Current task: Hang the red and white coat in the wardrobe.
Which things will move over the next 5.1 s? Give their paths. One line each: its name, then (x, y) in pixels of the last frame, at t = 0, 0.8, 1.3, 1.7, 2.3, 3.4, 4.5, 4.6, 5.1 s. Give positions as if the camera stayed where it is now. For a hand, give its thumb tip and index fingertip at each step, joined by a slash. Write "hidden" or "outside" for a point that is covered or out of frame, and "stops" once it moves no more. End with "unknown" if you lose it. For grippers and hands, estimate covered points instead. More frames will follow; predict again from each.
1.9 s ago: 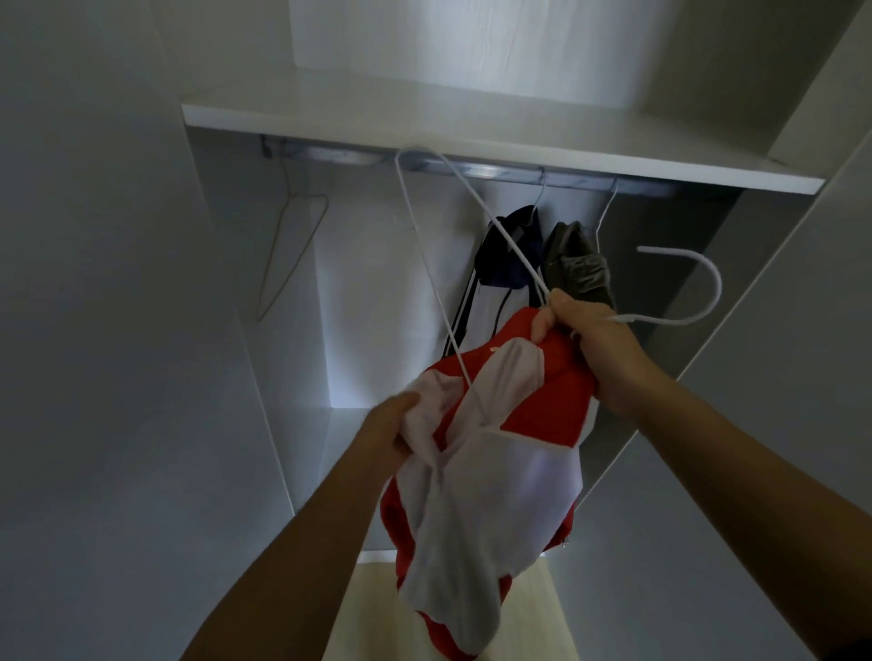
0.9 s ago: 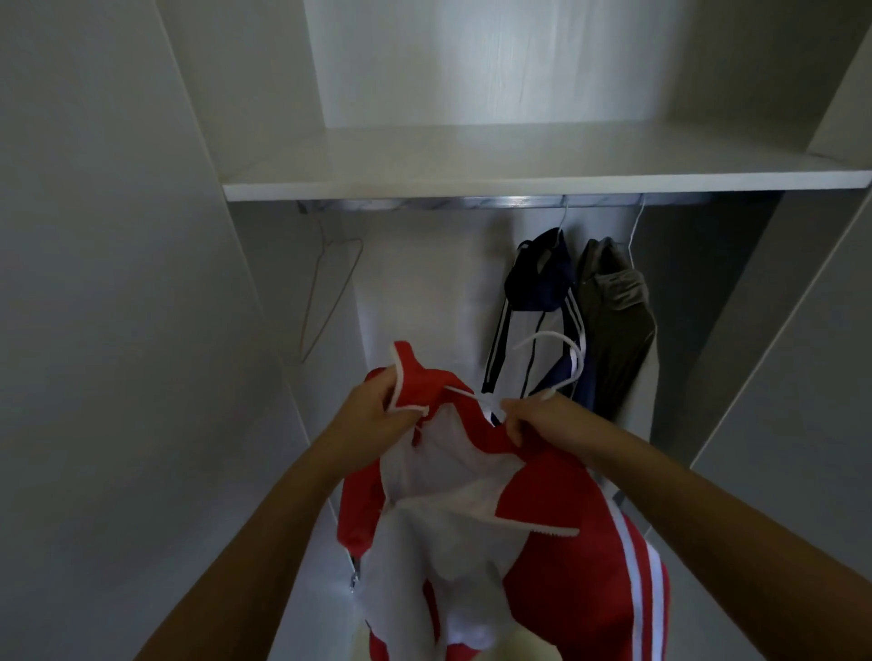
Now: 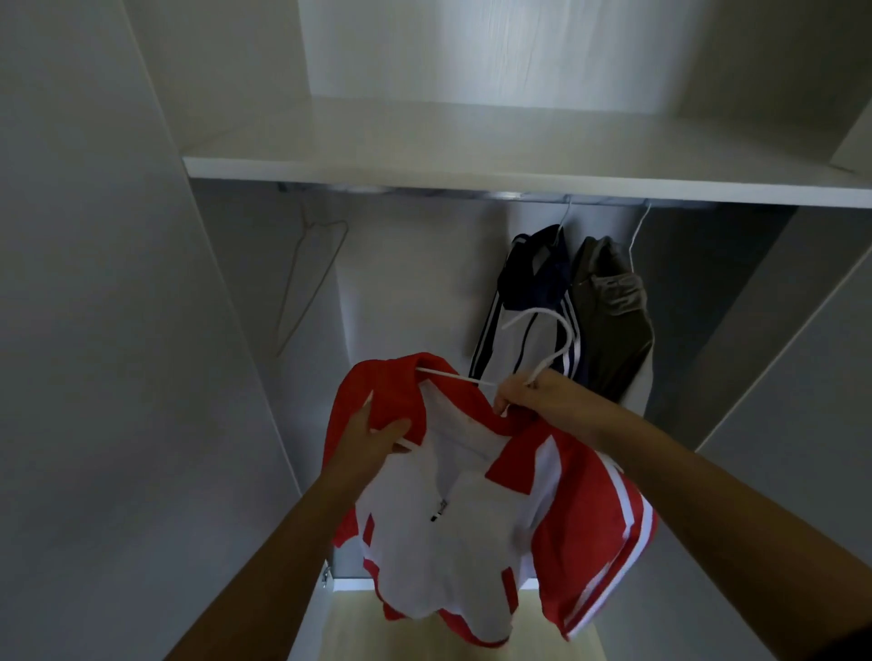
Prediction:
red and white jacket: (477, 497) (500, 398) (479, 346) (482, 328) (484, 336) (488, 348) (515, 332) (516, 335) (494, 348)
white clothes hanger: (504, 386) (514, 305) (489, 254) (485, 226) (493, 239) stops
left hand: (406, 418)/(404, 405) (423, 309)/(433, 310) (415, 262)/(422, 268) (425, 252)/(428, 256) (431, 270)/(431, 278) (422, 364)/(425, 369) (459, 306)/(458, 308) (456, 309)/(455, 311) (432, 323)/(435, 327)
right hand: (497, 383)/(494, 413) (500, 309)/(501, 326) (475, 254)/(474, 271) (476, 226)/(472, 242) (495, 240)/(499, 234) (460, 362)/(460, 367) (444, 363)/(456, 356) (459, 342)/(465, 343) (459, 357)/(453, 362)

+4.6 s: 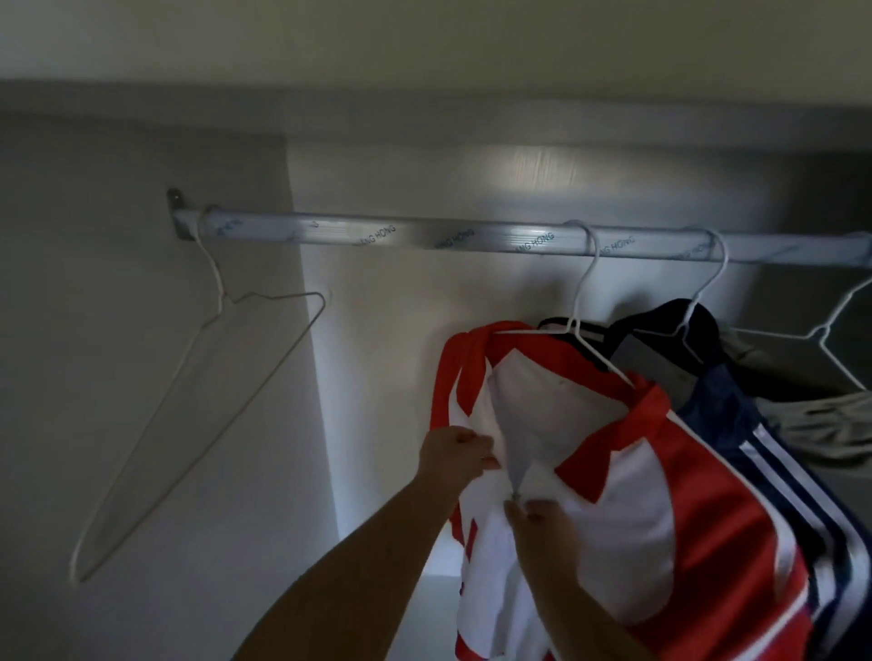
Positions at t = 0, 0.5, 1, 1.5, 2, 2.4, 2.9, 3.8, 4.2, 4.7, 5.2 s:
red and white jacket: (610, 504) (569, 539) (581, 518) (576, 537) (558, 522) (577, 486) (603, 489) (572, 494) (554, 517) (569, 557) (583, 463)
navy and white track jacket: (770, 463) (770, 463) (770, 463) (770, 463) (770, 463) (770, 463) (770, 463) (770, 463) (770, 463) (786, 599) outside
left hand: (492, 445)/(491, 450) (448, 474)/(453, 483) (500, 571)/(485, 575) (505, 586)/(491, 589) (493, 342)/(491, 356) (503, 333)/(503, 329) (488, 293)/(505, 285) (579, 385)/(581, 380) (586, 405)/(558, 407) (591, 424)/(525, 362) outside
right hand: (497, 504)/(508, 508) (498, 543)/(487, 556) (518, 525)/(517, 537) (554, 409)/(542, 412) (526, 452)/(523, 463) (626, 366)/(642, 391) (668, 335)/(665, 324) (610, 515)/(604, 517) (625, 562)/(616, 516) (746, 495)/(735, 482) outside

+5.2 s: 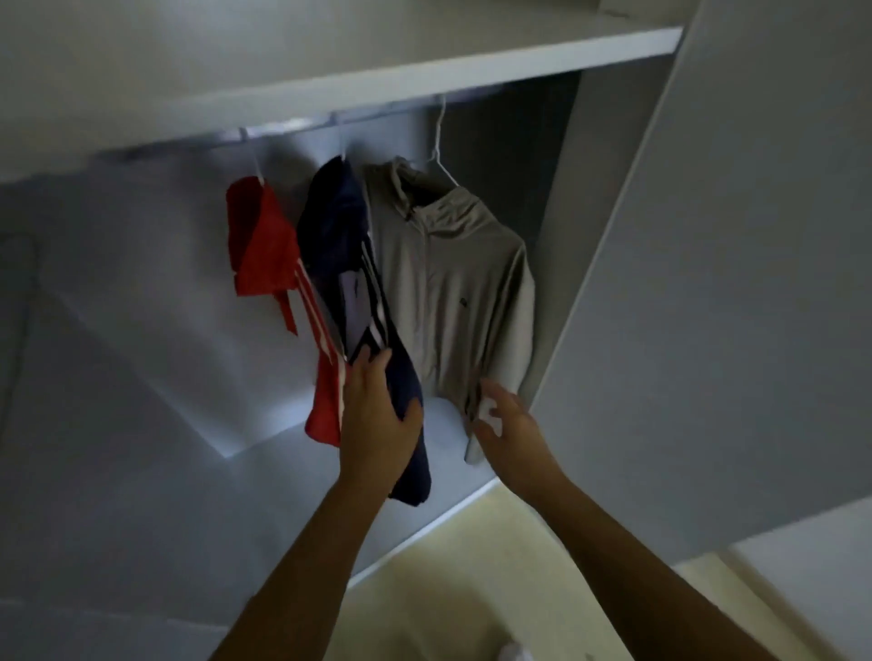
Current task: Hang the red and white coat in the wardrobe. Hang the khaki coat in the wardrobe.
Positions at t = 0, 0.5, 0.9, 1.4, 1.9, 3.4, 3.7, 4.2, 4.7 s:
navy and white track jacket: (361, 313) (525, 506) hidden hidden hidden hidden hidden hidden hidden
left hand: (415, 397)/(388, 347) outside outside unknown
right hand: (475, 416)/(481, 377) outside unknown

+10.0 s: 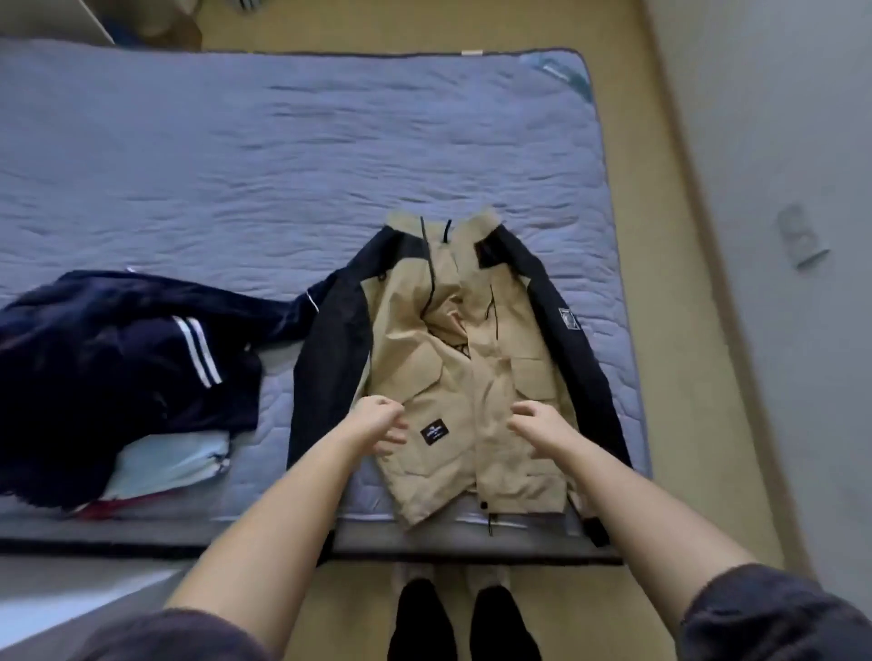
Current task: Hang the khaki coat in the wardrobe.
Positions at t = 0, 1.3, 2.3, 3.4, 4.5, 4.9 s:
khaki coat with black sleeves: (456, 368) (462, 390) (466, 396) (474, 410) stops
left hand: (397, 410)/(406, 414) (453, 465)/(444, 476) (459, 457)/(454, 461) (494, 459)/(497, 462) stops
right hand: (507, 420)/(507, 409) (526, 486)/(525, 490) (520, 498)/(512, 498) (503, 485)/(508, 472) stops

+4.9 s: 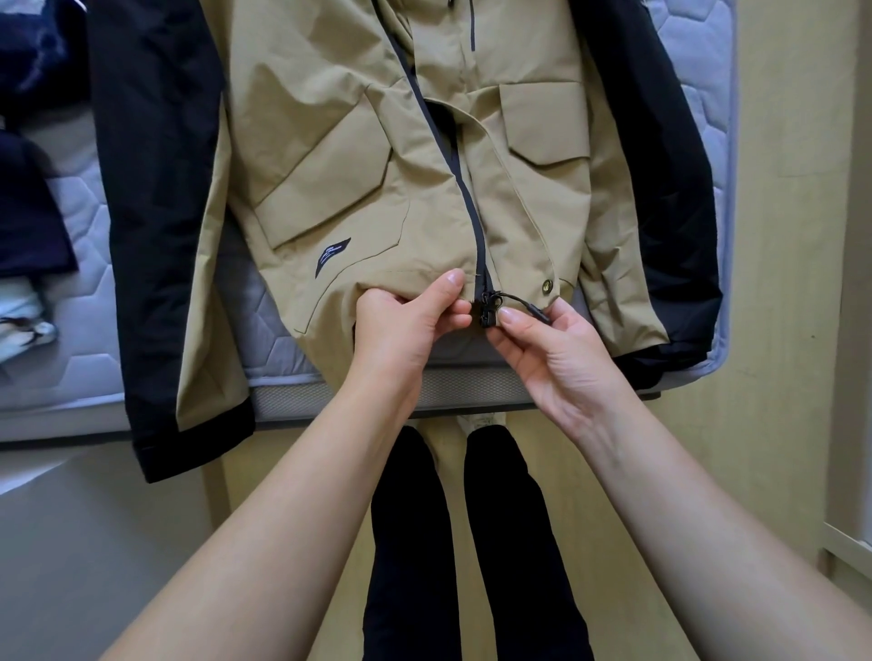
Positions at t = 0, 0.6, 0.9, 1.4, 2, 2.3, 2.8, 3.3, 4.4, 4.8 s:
khaki coat with black sleeves: (409, 170) (407, 176) (404, 178) (407, 186) (411, 188) (413, 187) (414, 190) (406, 172) (394, 183) (394, 162)
left hand: (460, 276)/(463, 289) (454, 275)/(461, 289) (449, 283)/(458, 293) (452, 272)/(457, 283) (456, 272)/(463, 286) (460, 272)/(470, 285) (468, 312)/(471, 325) (472, 295)/(476, 325) (429, 338)/(421, 375) (404, 301)/(393, 342)
right hand: (496, 314)/(505, 288) (487, 312)/(501, 293) (482, 318)/(493, 293) (494, 320)/(504, 294) (497, 321)/(515, 304) (497, 313)/(517, 298) (505, 313)/(537, 317) (509, 322)/(544, 276) (494, 214)/(493, 220) (474, 234)/(475, 243)

